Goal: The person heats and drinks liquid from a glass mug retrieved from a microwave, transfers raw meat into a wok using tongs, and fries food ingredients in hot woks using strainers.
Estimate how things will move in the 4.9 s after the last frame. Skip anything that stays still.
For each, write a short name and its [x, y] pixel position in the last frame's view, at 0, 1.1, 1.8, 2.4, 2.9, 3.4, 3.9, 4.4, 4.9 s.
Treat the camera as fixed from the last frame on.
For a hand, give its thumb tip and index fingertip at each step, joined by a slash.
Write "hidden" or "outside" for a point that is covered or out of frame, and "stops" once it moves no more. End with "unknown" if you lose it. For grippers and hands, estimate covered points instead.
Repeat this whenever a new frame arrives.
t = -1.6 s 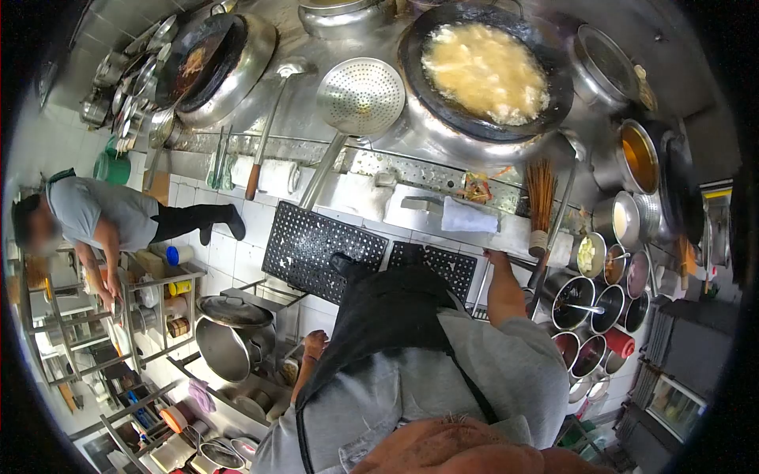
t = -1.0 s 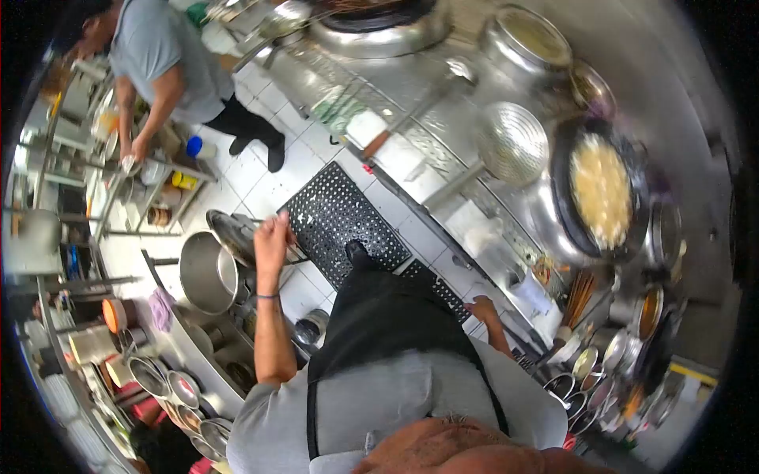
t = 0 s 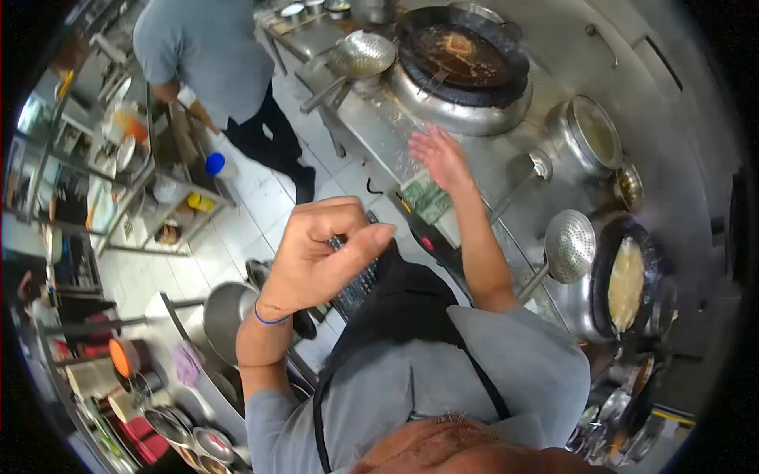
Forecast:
perforated steel skimmer: [362, 55] [358, 18] [389, 16] [346, 39] [361, 59] stops
fine mesh strainer: [452, 58] [450, 29] [494, 3] [449, 40] [428, 20] [513, 29] [445, 48] [461, 41] [659, 146]
golden fried food piece: [458, 45] [456, 43] [391, 19] [348, 39] [361, 60] stops
left hand: [386, 235]/[357, 251] [320, 71]/[323, 69] [347, 49]/[349, 50] [311, 88]/[317, 83] [326, 96]/[332, 95] [301, 134]/[313, 142] [300, 197]/[305, 202] [391, 215]/[393, 210] [396, 212]/[392, 209]
right hand: [434, 130]/[423, 127] [430, 93]/[426, 92] [464, 90]/[474, 84] [448, 85]/[448, 83] [439, 69]/[437, 62] [490, 91]/[505, 88] [438, 91]/[441, 87] [474, 105]/[469, 99] [629, 184]/[635, 184]

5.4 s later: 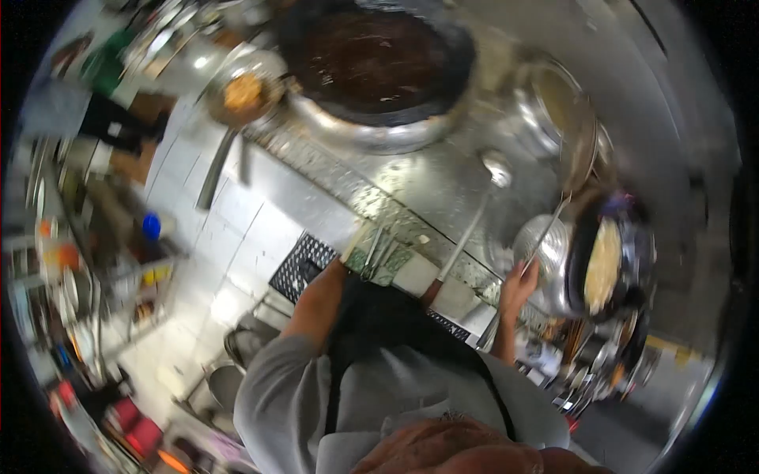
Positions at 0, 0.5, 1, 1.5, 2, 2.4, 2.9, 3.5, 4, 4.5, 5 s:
perforated steel skimmer: [244, 90] [244, 90] [242, 96] [216, 227] [207, 382] outside outside [216, 452] [177, 224] [240, 101] [229, 99]
fine mesh strainer: [579, 148] [511, 171] [511, 171] [511, 171] [511, 171] [511, 171] [511, 171] [511, 171] [511, 171] [511, 171] hidden
golden fried food piece: [243, 92] [243, 92] [239, 101] [210, 255] [218, 414] outside outside outside outside outside hidden
left hand: [354, 240]/[350, 241] [228, 206]/[241, 205] [263, 171]/[260, 177] [285, 335]/[279, 327] [300, 441]/[293, 436] outside outside [289, 464]/[286, 463] [240, 335]/[238, 329] [212, 195]/[226, 190] [250, 370]/[254, 367]
right hand: [521, 261]/[536, 250] [470, 277]/[493, 264] [413, 232]/[413, 213] [371, 255]/[363, 241] [293, 364]/[282, 356] [293, 380]/[284, 374] [307, 362]/[298, 357] [312, 361]/[303, 358] [339, 316]/[332, 309] [348, 253]/[341, 244] [269, 253]/[269, 245]

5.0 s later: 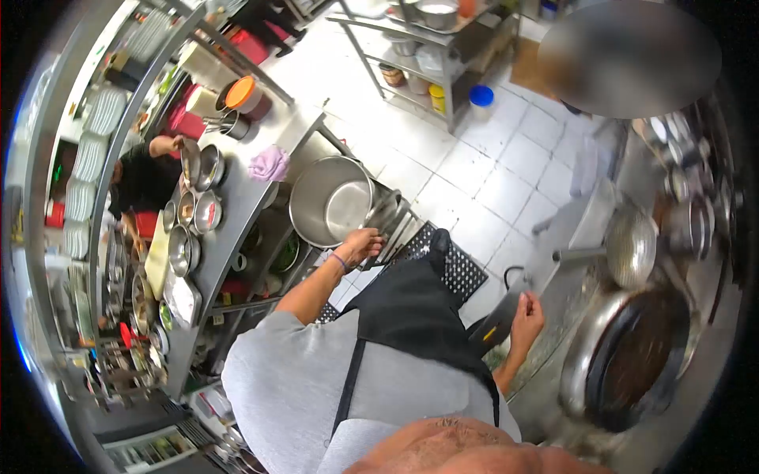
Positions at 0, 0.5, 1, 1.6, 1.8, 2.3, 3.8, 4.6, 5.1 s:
white microwave door: hidden hidden hidden hidden hidden hidden [181, 17] [181, 19] [170, 29]
left hand: [380, 230]/[382, 235] [386, 157]/[389, 162] [371, 110]/[371, 117] [293, 53]/[299, 57] [273, 52]/[280, 55] [267, 84]/[273, 87] [184, 50]/[188, 51] [173, 17]/[170, 18] [171, 15]/[169, 16]
right hand: [523, 296]/[526, 293] [486, 139]/[496, 150] [442, 78]/[436, 63] [304, 32]/[297, 32] [293, 25]/[289, 24] [256, 26]/[254, 27] [199, 3]/outside [196, 2]/outside [178, 16]/[179, 18]

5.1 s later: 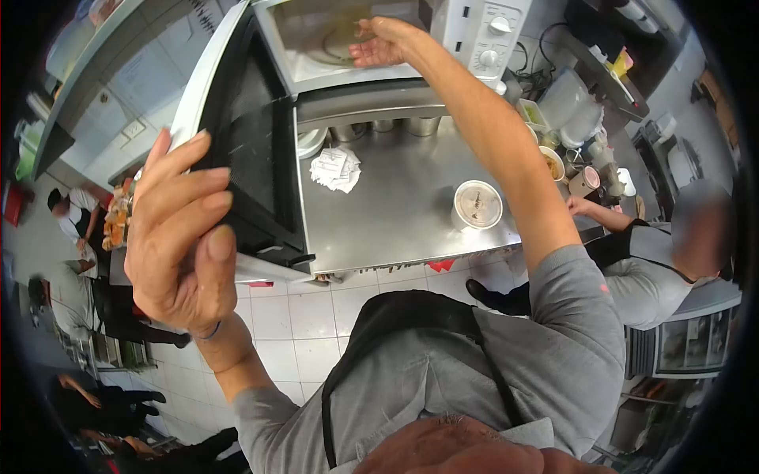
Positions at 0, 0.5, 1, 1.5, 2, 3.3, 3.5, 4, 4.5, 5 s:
white microwave door: [247, 142] [238, 146] [237, 128] [360, 208] [349, 51] hidden hidden hidden hidden hidden
clear glass mug: [346, 24] [345, 22] [367, 60] [448, 227] [443, 304] outside outside outside outside hidden
left hand: [240, 228]/[220, 188] [189, 228]/[184, 212] [166, 268]/[176, 225] [385, 141]/[400, 107] [522, 28]/[508, 13] outside unknown
right hand: [360, 25]/[355, 36] [358, 21]/[355, 24] [396, 55]/[397, 72] [469, 250]/[464, 267] [463, 329]/[453, 335] outside outside outside outside unknown

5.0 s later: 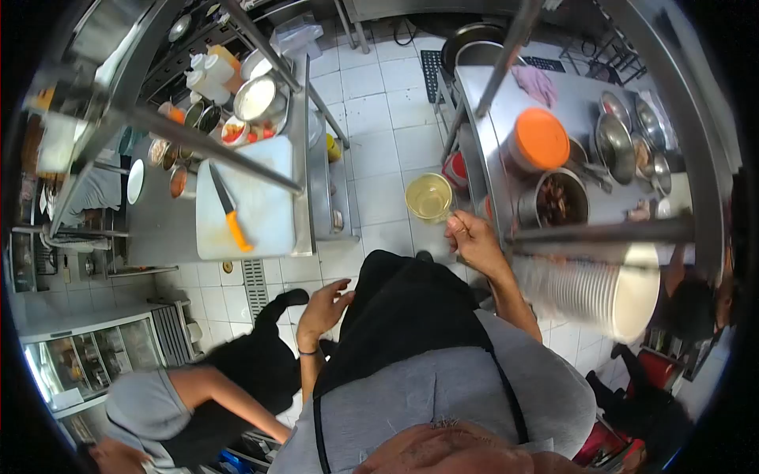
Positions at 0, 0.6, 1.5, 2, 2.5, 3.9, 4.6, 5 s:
clear glass mug: [429, 197] [380, 10] outside outside outside outside outside outside
left hand: [354, 294]/[348, 281] [334, 108]/[334, 110] [351, 16]/[349, 20] [353, 6]/[352, 8] outside/[396, 2] outside [533, 5]/[533, 8] [543, 17]/[542, 20]
right hand: [450, 218]/[453, 234] [395, 12]/[396, 27] outside outside outside outside outside outside

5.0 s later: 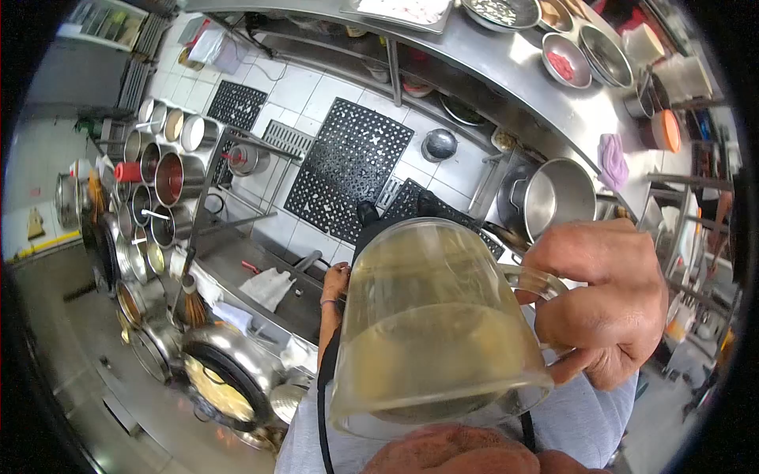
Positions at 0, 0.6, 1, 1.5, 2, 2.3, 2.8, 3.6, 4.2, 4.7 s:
clear glass mug: [436, 329] [307, 352] [291, 325] [260, 323] [257, 332] [255, 339] [282, 346] [522, 209] [480, 137] [539, 118]
left hand: [347, 267]/[346, 264] [317, 247]/[320, 245] [320, 257]/[323, 257] [318, 250]/[321, 251] [319, 252]/[323, 253] [319, 252]/[322, 253] [319, 249]/[322, 250] [333, 257]/[336, 256] [379, 257]/[371, 261] [355, 251]/[357, 257]
right hand: [556, 389]/[547, 326] [375, 453]/[429, 380] [330, 429]/[384, 354] [281, 430]/[347, 355] [278, 446]/[349, 368] [290, 448]/[352, 384] [340, 436]/[404, 398] [619, 235]/[609, 219] [496, 152]/[486, 156] [546, 131]/[539, 133]

